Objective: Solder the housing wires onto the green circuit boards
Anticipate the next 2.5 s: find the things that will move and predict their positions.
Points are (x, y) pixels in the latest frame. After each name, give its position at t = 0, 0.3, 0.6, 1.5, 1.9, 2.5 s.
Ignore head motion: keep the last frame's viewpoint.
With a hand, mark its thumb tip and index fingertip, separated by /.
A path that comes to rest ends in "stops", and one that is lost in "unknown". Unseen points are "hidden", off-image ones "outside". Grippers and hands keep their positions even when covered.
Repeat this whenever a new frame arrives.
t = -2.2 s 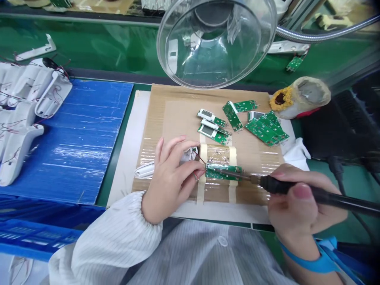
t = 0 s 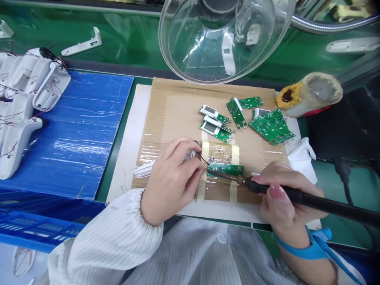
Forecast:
black soldering iron: (265, 189) (263, 189) (274, 189) (281, 188) (257, 187) (242, 190)
white plastic housing with wires: (153, 167) (153, 168) (153, 168) (154, 167) (175, 158) (210, 194)
left hand: (200, 168)/(202, 171) (201, 169)/(202, 171) (202, 169)/(202, 171) (202, 164)/(203, 168) (185, 174)/(192, 166) (206, 198)/(207, 200)
right hand: (267, 183)/(256, 180) (264, 181)/(254, 179) (282, 182)/(269, 179) (291, 184)/(276, 177) (234, 191)/(246, 170) (211, 215)/(230, 178)

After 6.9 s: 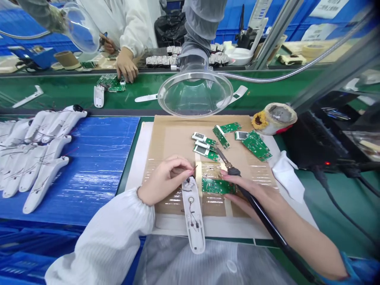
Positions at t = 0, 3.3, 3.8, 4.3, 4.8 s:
black soldering iron: (240, 184) (262, 199) (264, 194) (357, 167) (302, 157)
white plastic housing with wires: (193, 215) (191, 218) (191, 214) (174, 200) (160, 189)
left hand: (192, 171)/(194, 172) (200, 178)/(198, 183) (179, 195)/(190, 179) unknown
right hand: (234, 195)/(223, 175) (269, 199)/(255, 191) (265, 198)/(257, 187) (352, 167)/(342, 153) (285, 159)/(288, 147)

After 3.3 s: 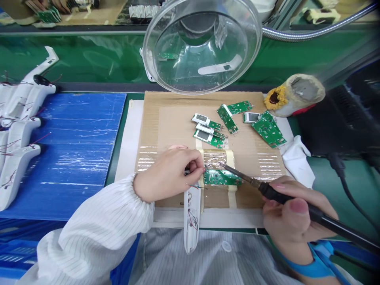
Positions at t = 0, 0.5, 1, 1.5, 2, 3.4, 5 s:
black soldering iron: (279, 197) (279, 189) outside (336, 145) (308, 169) (263, 188) (259, 191)
white plastic housing with wires: (192, 214) (192, 212) (171, 196) (155, 183) (156, 168) (154, 167) (153, 165)
left hand: (201, 169)/(199, 175) (178, 191)/(190, 172) unknown
right hand: (288, 197)/(271, 187) (279, 194)/(271, 181) outside (311, 147)/(318, 133) (333, 166)/(299, 157) (272, 178)/(256, 179) (268, 185)/(253, 183)

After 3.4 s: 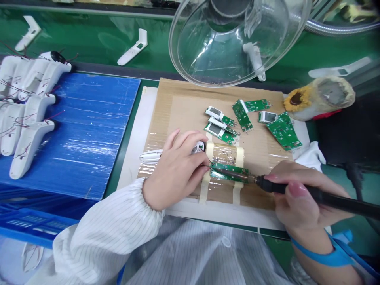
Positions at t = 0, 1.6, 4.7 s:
black soldering iron: (278, 188) (273, 189) (256, 195)
white plastic housing with wires: (163, 155) (163, 153) (213, 197)
left hand: (207, 165)/(206, 168) (206, 162)/(206, 166) (208, 227)/(216, 193)
right hand: (289, 178)/(271, 177) (285, 184)/(267, 181) (224, 220)/(246, 182)

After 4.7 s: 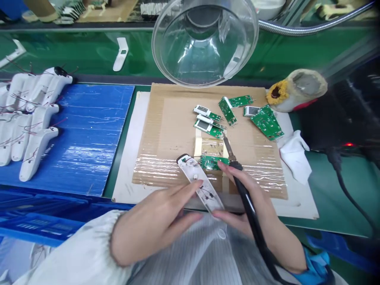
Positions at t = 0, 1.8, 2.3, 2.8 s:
black soldering iron: (239, 180) hidden (287, 194) hidden
white plastic housing with wires: (201, 185) (207, 194) stops
left hand: (196, 210)/(202, 180) (211, 173)/(211, 177) (210, 185)/(210, 185) (207, 183)/(213, 186)

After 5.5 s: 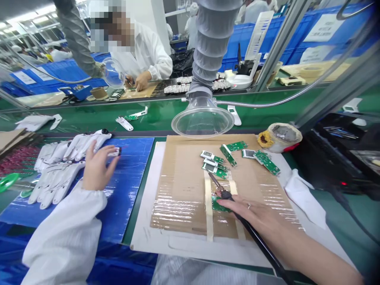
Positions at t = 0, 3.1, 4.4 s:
black soldering iron: (232, 204) (243, 207) hidden
white plastic housing with wires: (107, 154) (189, 233) (174, 192)
left hand: (120, 158)/(121, 153) (208, 194)/(210, 198) (206, 202)/(209, 204)
right hand: (251, 218)/(224, 203) (230, 210)/(227, 194) unknown

